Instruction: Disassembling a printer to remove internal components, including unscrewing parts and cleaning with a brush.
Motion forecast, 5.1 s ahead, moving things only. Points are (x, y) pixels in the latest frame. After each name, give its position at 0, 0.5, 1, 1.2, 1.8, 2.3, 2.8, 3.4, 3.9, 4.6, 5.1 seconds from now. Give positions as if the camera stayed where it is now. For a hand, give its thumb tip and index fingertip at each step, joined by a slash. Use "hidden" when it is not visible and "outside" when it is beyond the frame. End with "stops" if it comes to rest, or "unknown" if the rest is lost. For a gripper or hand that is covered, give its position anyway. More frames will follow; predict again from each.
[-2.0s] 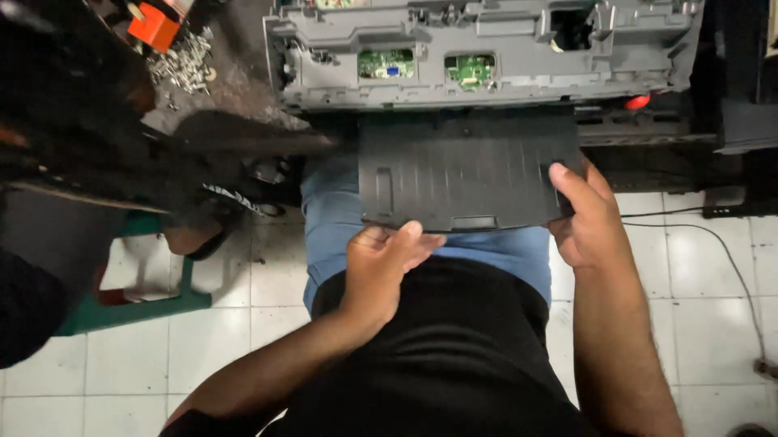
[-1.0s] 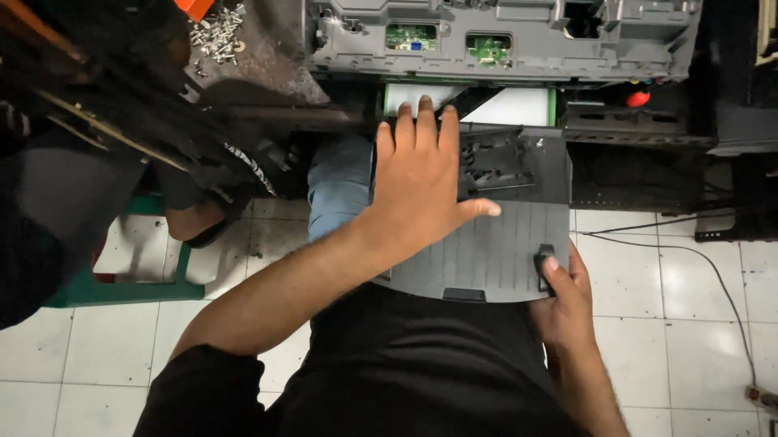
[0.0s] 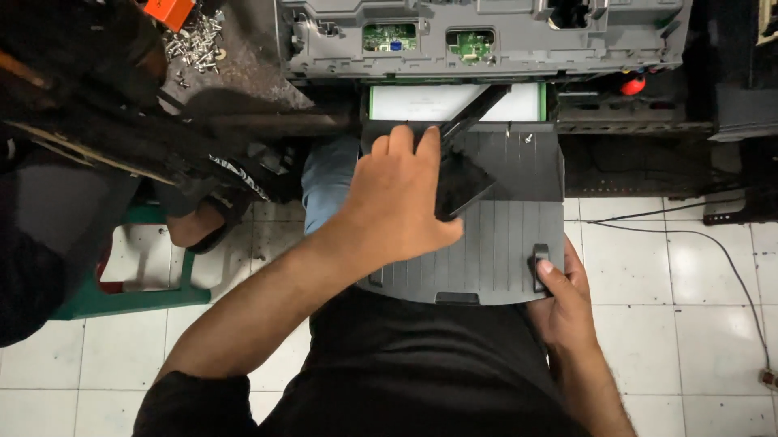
dark gray ribbed paper tray: (472, 216) (462, 204) (462, 204) (462, 204) (462, 204) (466, 173) (463, 131) (463, 108) (449, 89) (449, 89) hidden
long black plastic cover piece: (456, 164) (428, 200) (328, 248) (315, 252) (335, 269) (336, 254) (357, 187) (383, 189) (297, 90) (263, 12) (256, 23)
left hand: (454, 223)/(430, 135) (418, 263)/(413, 172) (291, 323)/(320, 233) (287, 322)/(314, 248) (290, 322)/(345, 238) (288, 303)/(349, 222) (328, 238)/(354, 156) (374, 235)/(375, 146) (320, 166)/(281, 54) (301, 108)/outside (296, 110)/outside
right hand: (540, 262)/(537, 225) (567, 265)/(539, 223) (548, 159)/(556, 135) (533, 148)/(539, 128) (600, 220)/(577, 215) (545, 265)/(534, 271) (531, 179)/(542, 210) (531, 144)/(539, 177) (503, 167)/(532, 159) (426, 138)/(433, 144) (442, 139)/(433, 133)

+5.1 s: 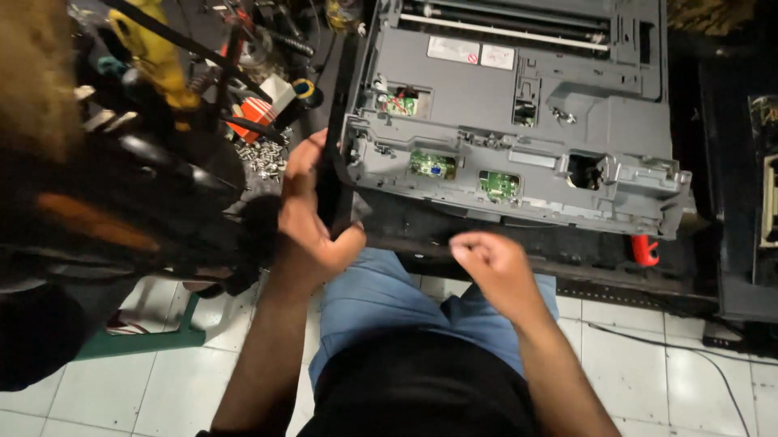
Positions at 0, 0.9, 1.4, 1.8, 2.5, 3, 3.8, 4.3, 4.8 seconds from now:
long black plastic cover piece: (334, 158) (319, 157) (552, 39) (495, 34) (430, 27) (451, 31) (487, 45) (524, 60) (625, 97)
left hand: (348, 222)/(326, 134) (345, 229)/(319, 144) (542, 116)/(524, 6) (490, 111)/outside (438, 120)/(454, 55) (454, 103)/(461, 62) (459, 104)/(489, 61) (515, 130)/(528, 49) (601, 139)/(649, 52)
right hand: (463, 252)/(456, 243) (534, 267)/(526, 236) (616, 116)/(590, 115) (722, 182)/(720, 178) (664, 215)/(685, 197) (580, 187)/(593, 185) (600, 174)/(603, 174) (730, 207)/(725, 199) (671, 283)/(665, 279)

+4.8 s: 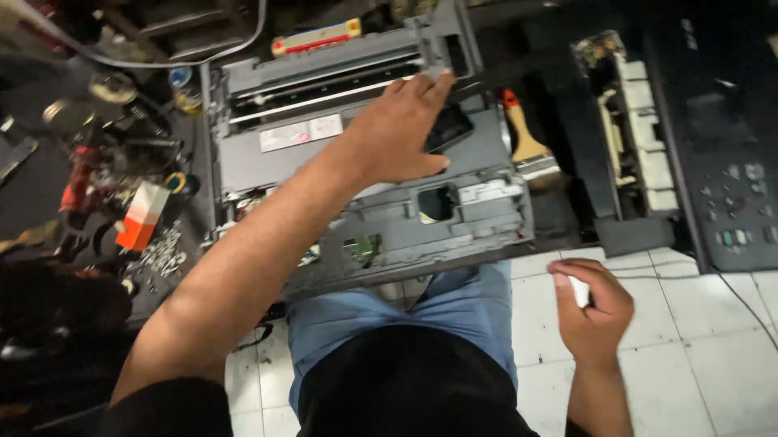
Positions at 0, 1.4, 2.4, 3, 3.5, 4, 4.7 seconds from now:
long black plastic cover piece: (447, 119) (359, 65) (162, 164) (193, 162) (197, 173) (204, 170) (218, 159)
small silver screw: hidden hidden hidden (415, 152) (477, 123) (454, 152) (438, 142)
left hand: (446, 162)/(448, 73) (353, 113)/(341, 38) (157, 250)/(184, 184) (169, 254)/(189, 176) (167, 256)/(188, 176) (173, 250)/(194, 172) (186, 245)/(203, 171)
right hand: (560, 271)/(554, 269) (536, 262)/(541, 249) (453, 162)/(449, 149) (425, 156)/(423, 151) (478, 131)/(482, 120) (448, 151)/(459, 138) (431, 135)/(441, 122)

